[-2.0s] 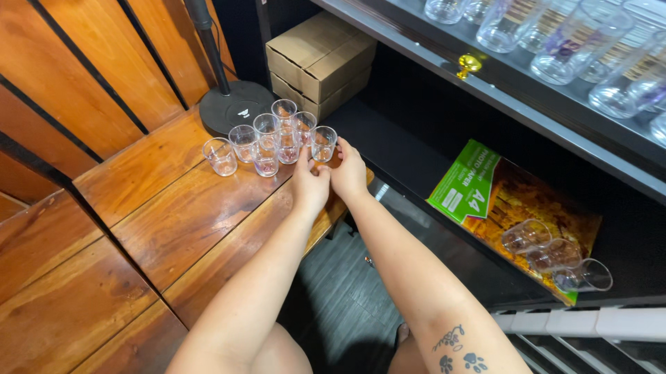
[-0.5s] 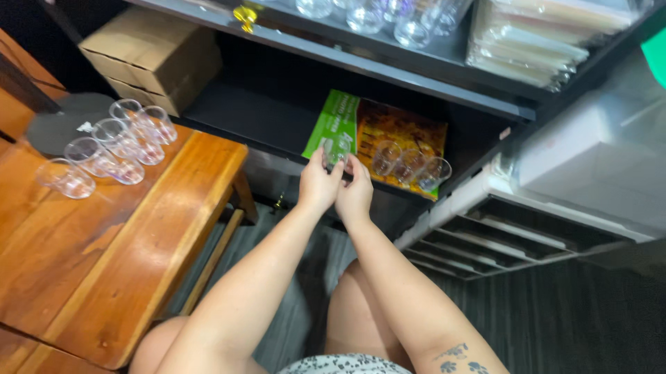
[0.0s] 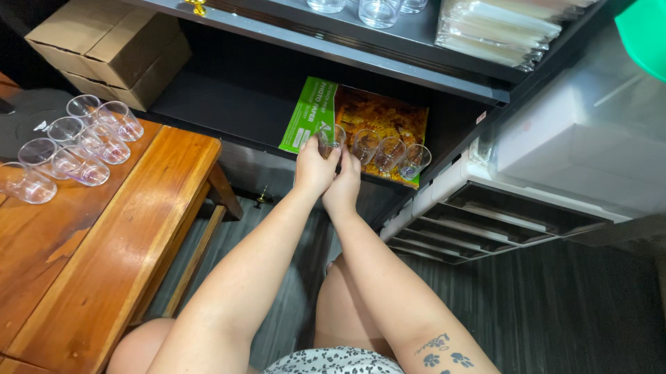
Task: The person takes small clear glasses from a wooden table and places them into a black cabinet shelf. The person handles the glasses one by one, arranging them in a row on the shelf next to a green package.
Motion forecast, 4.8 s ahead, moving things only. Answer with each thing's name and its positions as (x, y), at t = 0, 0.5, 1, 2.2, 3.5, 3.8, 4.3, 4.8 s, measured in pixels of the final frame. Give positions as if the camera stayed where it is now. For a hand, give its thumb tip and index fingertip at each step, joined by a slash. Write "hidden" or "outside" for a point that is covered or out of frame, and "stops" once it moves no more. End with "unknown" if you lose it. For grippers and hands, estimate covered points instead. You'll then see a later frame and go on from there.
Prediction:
left hand: (340, 150)/(321, 135) (345, 148)/(324, 132) (344, 151)/(325, 133) (254, 205)/(251, 193) (232, 214)/(231, 210) (224, 203)/(222, 198) (88, 189)/(85, 188) (99, 180)/(72, 167)
right hand: (328, 160)/(344, 142) (329, 163)/(345, 145) (330, 163)/(345, 146) (250, 197)/(246, 189) (234, 211)/(241, 209) (225, 201)/(229, 196) (131, 176)/(136, 173) (95, 188)/(103, 159)

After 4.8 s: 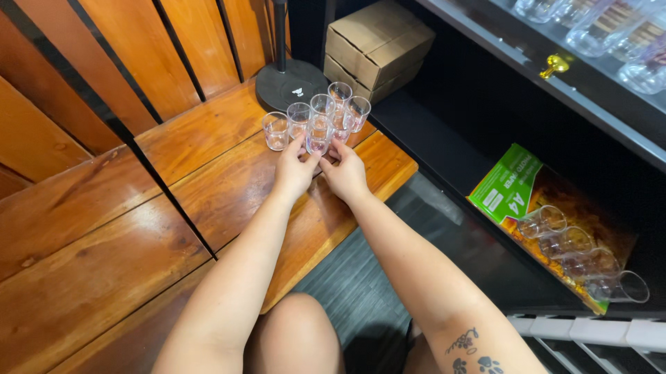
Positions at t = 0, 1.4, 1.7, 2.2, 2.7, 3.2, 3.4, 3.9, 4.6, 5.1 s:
small clear glass: (318, 136) (476, 194) (508, 205) (524, 212) (531, 209) stops
left hand: (320, 154)/(305, 134) (476, 209)/(464, 187) (510, 221)/(497, 198) (522, 226)/(509, 202) (520, 217)/(511, 197) (519, 217)/(517, 196) (518, 217)/(516, 196) (502, 218)/(499, 202) (440, 237)/(435, 218) (411, 241)/(408, 229)
right hand: (319, 160)/(333, 139) (462, 215)/(484, 199) (487, 225)/(511, 211) (500, 230)/(522, 216) (512, 231)/(528, 216) (512, 232)/(530, 215) (512, 231)/(531, 214) (494, 230)/(512, 212) (430, 231)/(438, 220) (411, 240)/(413, 234)

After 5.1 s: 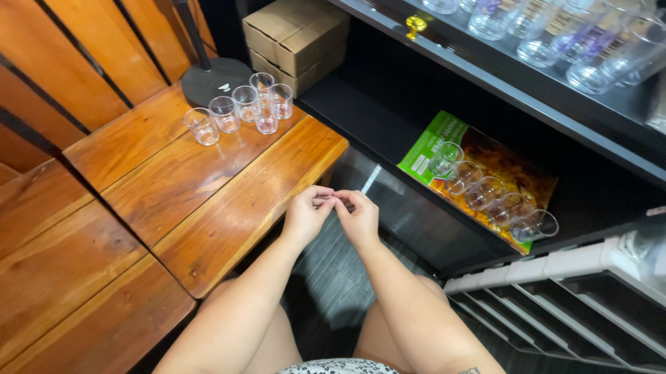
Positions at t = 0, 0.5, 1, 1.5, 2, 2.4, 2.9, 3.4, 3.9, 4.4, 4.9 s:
small clear glass: (265, 115) (265, 115) (265, 115) (265, 115) (265, 115) (266, 111) (266, 111) (283, 119) (376, 145) (418, 156) (423, 156)
left hand: (334, 201)/(332, 191) (332, 201)/(331, 198) (333, 206)/(335, 201) (337, 199)/(333, 191) (293, 149)/(288, 142) (268, 130)/(254, 116) (270, 125)/(255, 117) (289, 133)/(274, 123) (378, 159)/(365, 146) (417, 169)/(406, 155) (420, 168)/(411, 154)
right hand: (333, 199)/(333, 194) (334, 201)/(332, 196) (337, 202)/(337, 199) (339, 195)/(336, 188) (293, 153)/(293, 145) (270, 134)/(281, 115) (269, 128)/(277, 112) (287, 135)/(295, 120) (374, 162)/(388, 148) (410, 172)/(428, 161) (414, 170)/(433, 162)

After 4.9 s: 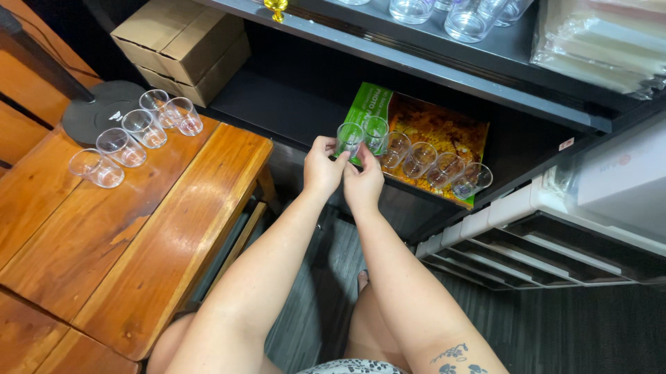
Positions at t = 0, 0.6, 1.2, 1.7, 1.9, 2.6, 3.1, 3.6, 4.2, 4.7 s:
left hand: (349, 153)/(337, 141) (350, 151)/(338, 138) (335, 165)/(324, 150) (285, 209)/(278, 191) (269, 212)/(266, 200) (261, 216)/(259, 216) (261, 217)/(261, 218) (228, 162)/(223, 160) (185, 145)/(157, 121) (199, 134)/(180, 112)
right hand: (344, 156)/(362, 143) (345, 154)/(364, 142) (334, 167)/(339, 160) (278, 203)/(276, 200) (263, 215)/(261, 212) (259, 217)/(260, 216) (262, 217)/(265, 218) (236, 173)/(235, 172) (192, 139)/(200, 115) (194, 126)/(203, 106)

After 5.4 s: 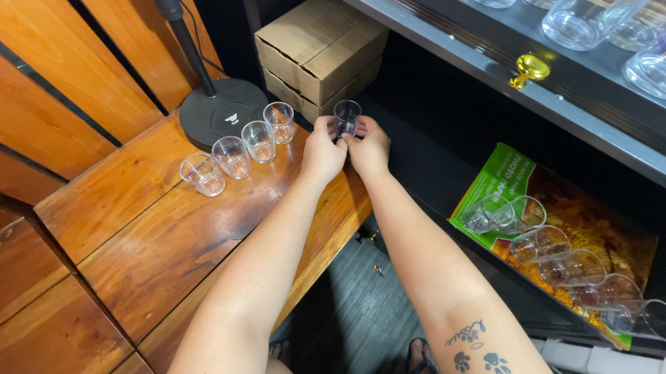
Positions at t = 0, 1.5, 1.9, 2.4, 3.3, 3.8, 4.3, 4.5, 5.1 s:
left hand: (342, 139)/(335, 119) (314, 240)/(315, 221) (290, 270)/(294, 254) (288, 273)/(285, 261) (284, 271)/(284, 263) (286, 273)/(285, 264) (215, 222)/(213, 219) (185, 199)/(174, 190) (215, 189)/(196, 164)
right hand: (340, 135)/(357, 119) (317, 255)/(313, 237) (287, 298)/(283, 275) (288, 303)/(283, 276) (287, 304)/(284, 277) (288, 304)/(284, 278) (256, 261)/(255, 245) (231, 231)/(236, 206) (214, 199)/(232, 172)

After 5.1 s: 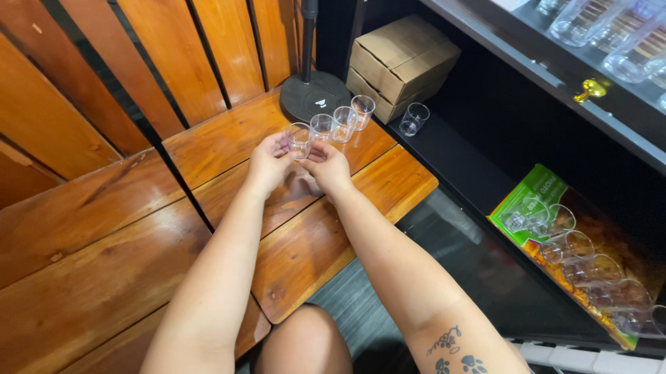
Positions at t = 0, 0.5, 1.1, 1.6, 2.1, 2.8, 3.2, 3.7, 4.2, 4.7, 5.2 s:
small clear glass: (299, 141) (318, 160) (419, 156) (437, 141) (435, 136) stops
left hand: (299, 153)/(287, 131) (321, 172)/(306, 152) (406, 173)/(407, 149) (432, 159)/(427, 138) (431, 154)/(427, 134) (430, 154)/(426, 129) (432, 183)/(430, 160) (424, 244)/(422, 224) (417, 280)/(421, 264) (418, 275)/(424, 269) (419, 259)/(416, 264)
right hand: (298, 160)/(313, 143) (315, 181)/(328, 158) (410, 170)/(428, 157) (428, 153)/(445, 143) (424, 149)/(440, 140) (428, 150)/(445, 140) (433, 174)/(443, 159) (419, 238)/(422, 220) (418, 266)/(421, 257) (418, 265)/(421, 258) (412, 262)/(413, 261)

